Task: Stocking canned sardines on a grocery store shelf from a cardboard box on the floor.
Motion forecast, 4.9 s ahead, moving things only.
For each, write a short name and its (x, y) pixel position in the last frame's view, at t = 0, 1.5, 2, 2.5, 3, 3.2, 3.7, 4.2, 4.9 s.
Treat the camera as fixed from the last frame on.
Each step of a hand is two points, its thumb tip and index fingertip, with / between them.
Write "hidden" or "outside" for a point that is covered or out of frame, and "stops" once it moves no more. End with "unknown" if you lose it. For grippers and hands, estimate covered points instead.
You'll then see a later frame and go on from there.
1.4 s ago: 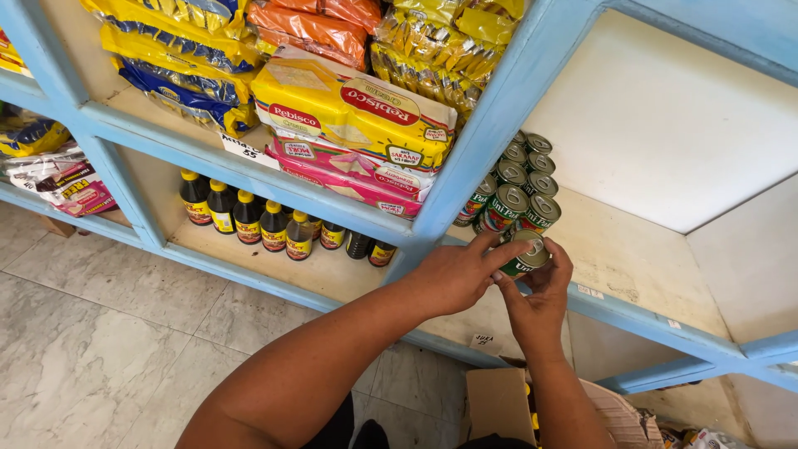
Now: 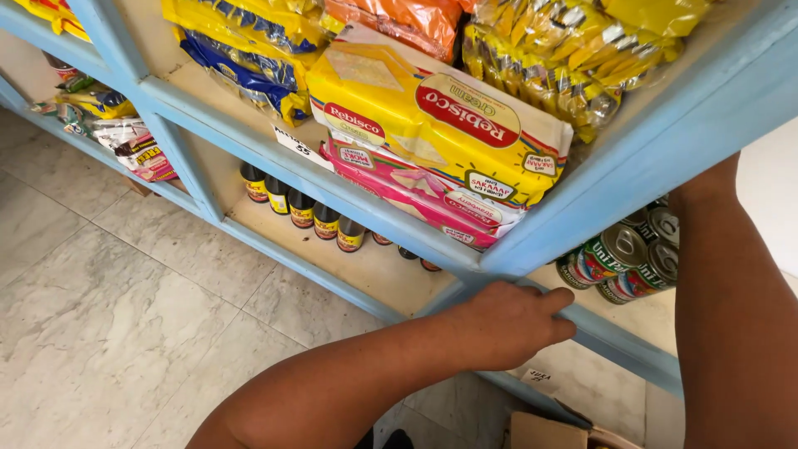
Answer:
green Uni-Pak sardine can: hidden outside outside (674, 414) (603, 354) (596, 356) (593, 361) (617, 357) (729, 162)
left hand: (536, 341)/(556, 336) (562, 358)/(585, 348) (574, 368)/(599, 361) (607, 428)/(624, 384) (575, 350)/(611, 311) (569, 351)/(608, 317) (563, 364)/(624, 324) (574, 377)/(631, 329) (563, 402)/(588, 396)
right hand: (680, 106)/(679, 94) outside outside outside/(726, 424) (589, 401)/(644, 340) (593, 398)/(648, 323) (570, 387)/(642, 322) (593, 370)/(621, 331) (705, 179)/(738, 158)

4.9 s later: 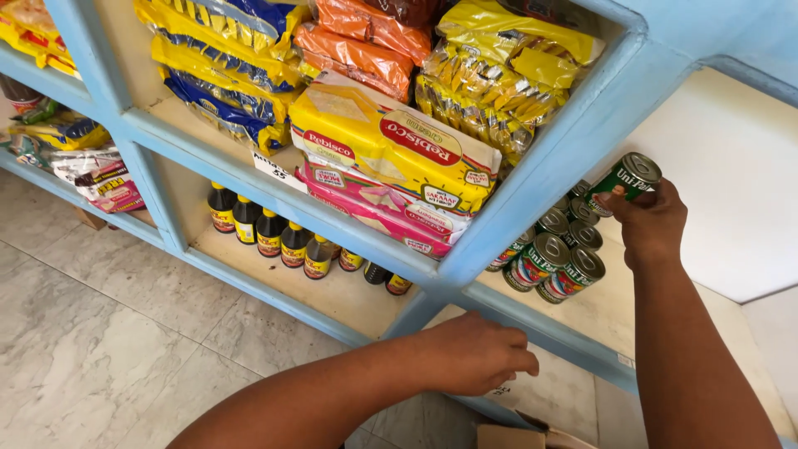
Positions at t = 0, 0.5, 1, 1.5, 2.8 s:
green Uni-Pak sardine can: (622, 185) (614, 174) (614, 169) (610, 170) (607, 166)
left hand: (509, 383)/(530, 376) (500, 382)/(514, 381) (491, 387)/(508, 388) (489, 396)/(505, 399) (477, 409)/(493, 406)
right hand: (607, 197)/(627, 181) (594, 184)/(613, 171) (590, 190)/(628, 165) (646, 195)/(635, 174) (633, 196)/(602, 189)

